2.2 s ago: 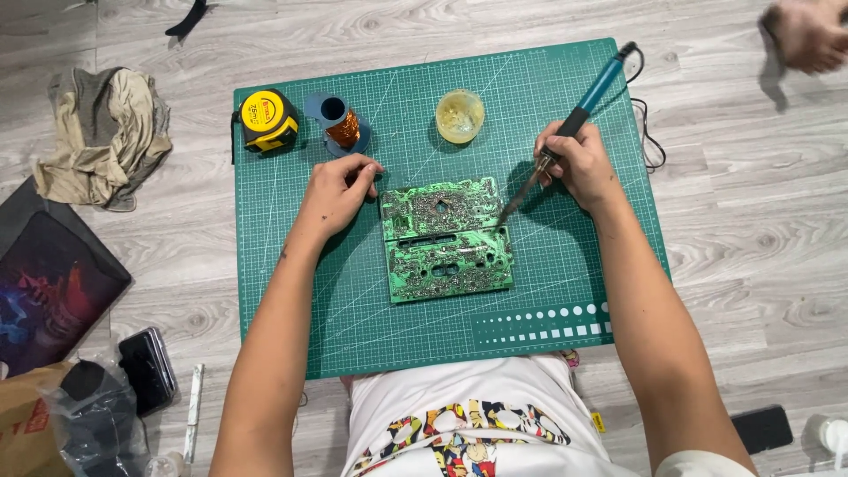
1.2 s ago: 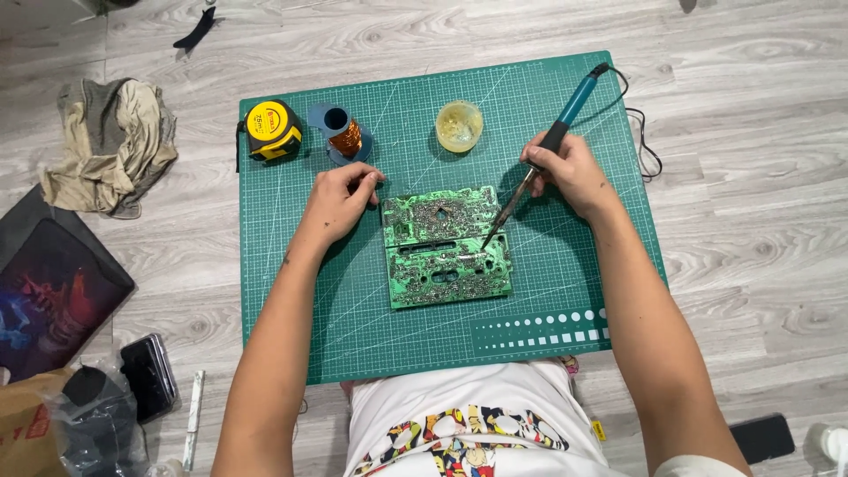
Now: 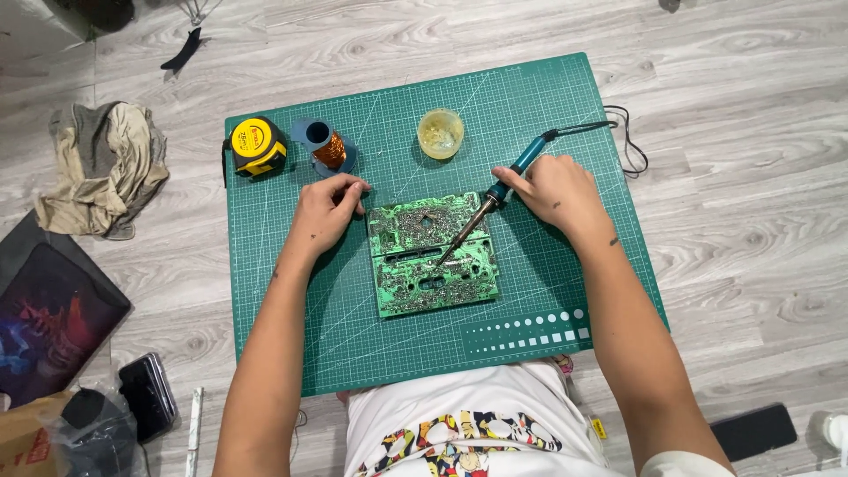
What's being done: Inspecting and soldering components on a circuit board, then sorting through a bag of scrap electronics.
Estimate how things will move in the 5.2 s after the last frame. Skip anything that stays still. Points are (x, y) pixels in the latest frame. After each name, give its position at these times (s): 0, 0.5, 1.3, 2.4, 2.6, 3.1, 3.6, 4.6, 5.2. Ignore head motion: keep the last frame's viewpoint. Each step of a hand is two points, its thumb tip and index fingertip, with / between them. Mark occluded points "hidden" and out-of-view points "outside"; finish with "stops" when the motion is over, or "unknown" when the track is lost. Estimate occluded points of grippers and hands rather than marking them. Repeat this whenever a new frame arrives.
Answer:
teal soldering iron: (504, 189) (503, 189) (503, 188) (502, 184) (526, 159) (534, 155) (528, 159) (512, 185) (512, 185)
right hand: (499, 168)/(542, 207) (497, 168)/(536, 207) (500, 165)/(536, 206) (510, 167)/(518, 184) (533, 134)/(529, 143) (543, 129)/(539, 135) (527, 137)/(525, 148) (715, 325)/(737, 317) outside

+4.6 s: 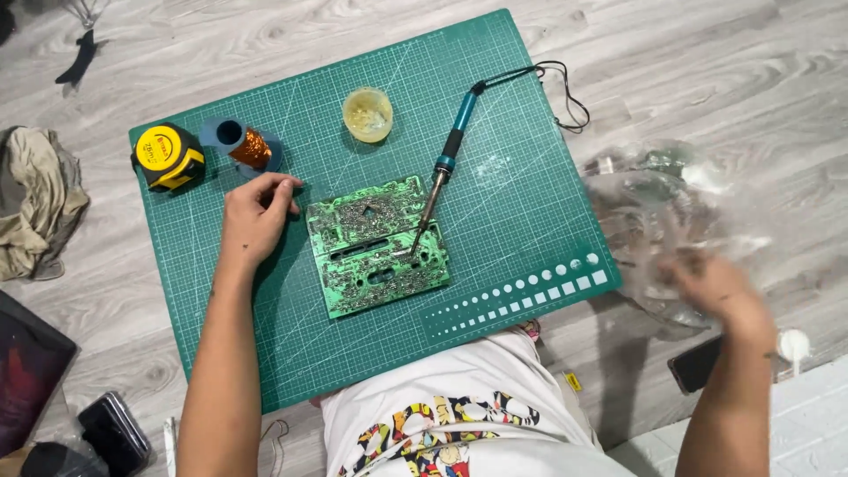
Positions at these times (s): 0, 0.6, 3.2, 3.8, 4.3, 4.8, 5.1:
clear plastic bag of scrap electronics: (669, 232) (682, 235) (606, 321) (515, 242) (494, 277) (533, 238) (528, 243)
stack of brown and green circuit boards: hidden hidden hidden (519, 249) (509, 260) (509, 218) (506, 230)
left hand: (289, 187)/(298, 185) (288, 185)/(300, 184) (596, 351)/(603, 166) (317, 435)/(328, 430) outside/(526, 430) (373, 259)/(379, 176) (364, 268)/(382, 167)
right hand: (667, 266)/(687, 255) (785, 216)/(799, 202) unknown

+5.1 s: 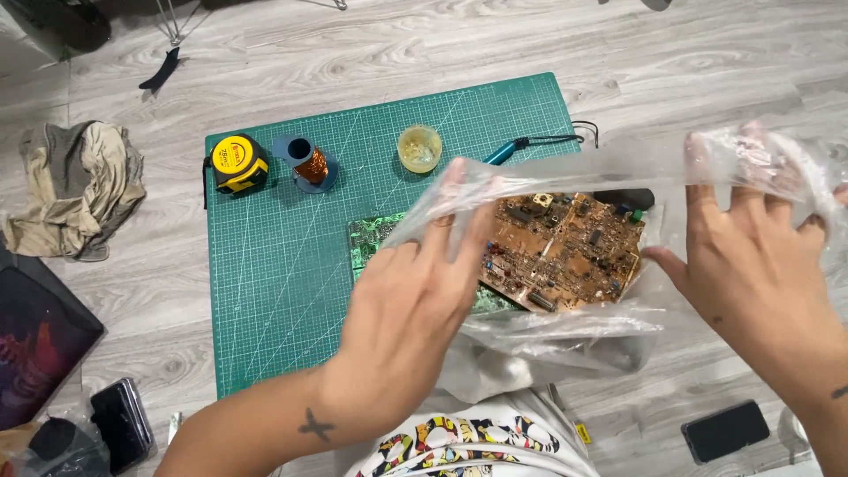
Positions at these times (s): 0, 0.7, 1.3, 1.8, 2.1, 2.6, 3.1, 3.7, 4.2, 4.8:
clear plastic bag of scrap electronics: (583, 265) (564, 270) (551, 272) (538, 292) (532, 291) (512, 293) (513, 292) (513, 297) (508, 299) (506, 299)
dark gray wedge-shaped stone: (625, 197) hidden hidden (646, 226) (490, 111) (464, 120) (460, 119) (455, 144) (462, 132) (469, 135)
stack of brown and green circuit boards: (563, 252) (551, 253) (550, 259) (569, 296) (553, 285) (537, 284) (542, 285) (547, 292) (547, 296) (522, 290)
left hand: (439, 266)/(481, 179) (447, 256)/(483, 191) (446, 286)/(441, 210) (434, 355)/(439, 349) (424, 348)/(443, 323) (410, 346)/(446, 293) (412, 342)/(448, 294) (417, 344)/(448, 302) (417, 347)/(449, 308) (398, 336)/(428, 280)
right hand: (645, 243)/(702, 134) (577, 195)/(581, 201) (695, 225)/(690, 215) (707, 215)/(650, 185) (501, 78)/(489, 69) (474, 86)/(462, 77) (485, 137)/(445, 98) (468, 176)/(438, 118) (454, 119)/(479, 112) (486, 161)/(475, 123)

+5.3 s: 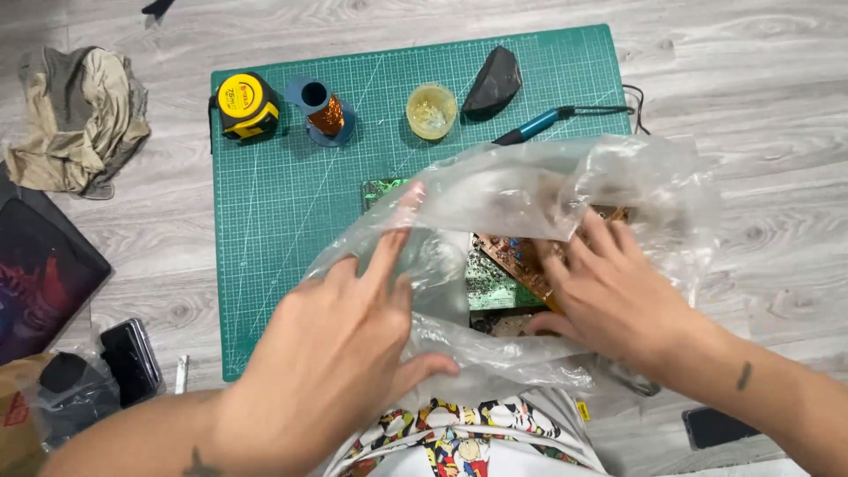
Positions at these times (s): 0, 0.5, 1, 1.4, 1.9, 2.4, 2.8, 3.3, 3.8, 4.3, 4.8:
clear plastic bag of scrap electronics: (530, 258) (580, 243) (595, 232) (594, 240) (606, 234) (594, 224) (589, 221) (581, 232) (576, 243) stops
stack of brown and green circuit boards: (537, 262) (598, 232) (629, 202) (660, 218) (651, 185) (644, 190) (639, 189) (634, 198) (617, 209) (611, 221) (617, 220)
left hand: (455, 363)/(381, 292) (494, 408)/(494, 311) (471, 364)/(495, 335) (499, 381)/(519, 362) (542, 300)/(543, 291) (466, 224)/(465, 227) (459, 187)/(474, 146) (461, 303)/(453, 301) (451, 327)/(447, 309) (439, 346)/(427, 338) (483, 325)/(494, 301)
right hand: (528, 330)/(540, 231) (564, 276)/(565, 219) (634, 237)/(632, 215) (681, 235)/(675, 215) (681, 213)/(682, 187) (673, 217)/(674, 198) (678, 224)/(674, 205) (668, 234)/(670, 219) (655, 244)/(656, 226) (650, 254)/(651, 236) (652, 253)/(655, 239)

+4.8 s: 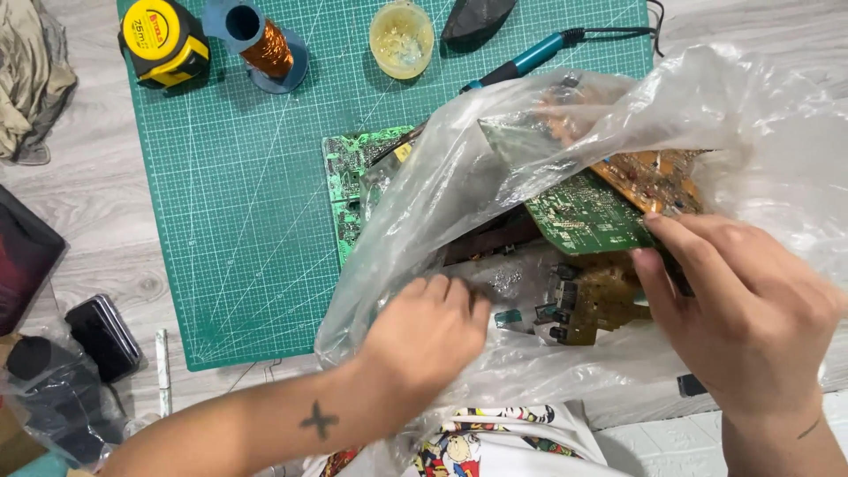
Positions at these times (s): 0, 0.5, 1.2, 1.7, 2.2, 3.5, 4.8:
clear plastic bag of scrap electronics: (556, 232) (569, 227) (574, 222) (574, 227) (571, 221) (577, 226) (584, 243)
left hand: (453, 322)/(465, 295) (442, 262)/(458, 226) (434, 241)/(444, 225) (425, 324)/(437, 307) (468, 268)/(477, 266) (465, 270)/(486, 272) outside
right hand: (653, 238)/(657, 222) (651, 240)/(655, 223) (652, 242)/(662, 222) (650, 246)/(656, 228) (654, 247)/(656, 228) (665, 247)/(660, 229) (661, 261)/(661, 239)

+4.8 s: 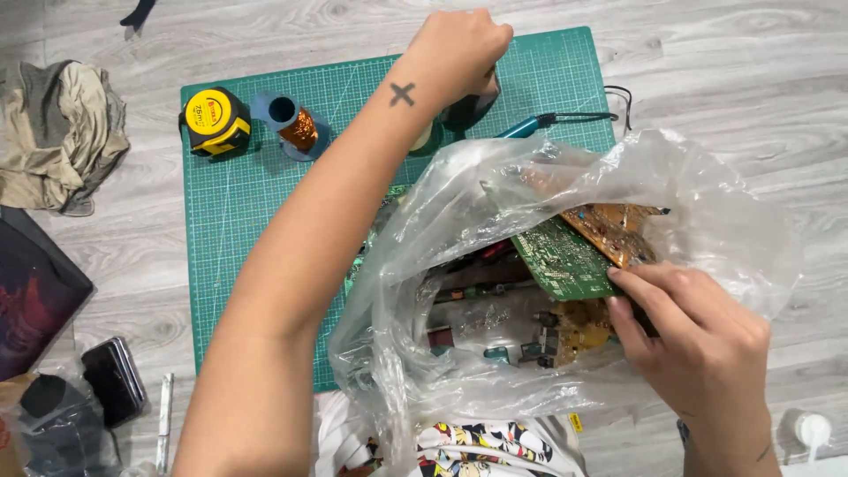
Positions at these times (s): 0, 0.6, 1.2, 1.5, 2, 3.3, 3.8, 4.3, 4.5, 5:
clear plastic bag of scrap electronics: (556, 278) (556, 278) (556, 278) (556, 278) (556, 278) (594, 251) (584, 246) (584, 244) (594, 249) (586, 253)
stack of brown and green circuit boards: (583, 245) (580, 244) (577, 243) (579, 244) (581, 247) (744, 244) (782, 264) (779, 262) (774, 267) (744, 285)
left hand: (478, 73)/(475, 53) (461, 64)/(462, 57) (476, 72)/(469, 75) (465, 77)/(463, 71) (457, 70)/(452, 45) (488, 333)/(527, 276) (583, 261)/(588, 257) (483, 155)/(532, 130) (495, 176)/(536, 169) (476, 341)/(484, 331)
right hand: (622, 295)/(618, 275) (618, 294)/(614, 273) (616, 294)/(608, 273) (615, 296)/(609, 274) (618, 298)/(615, 276) (778, 300)/(789, 266) (801, 322)/(829, 291) (803, 317)/(831, 282) (798, 315)/(820, 287) (761, 306)/(776, 296)

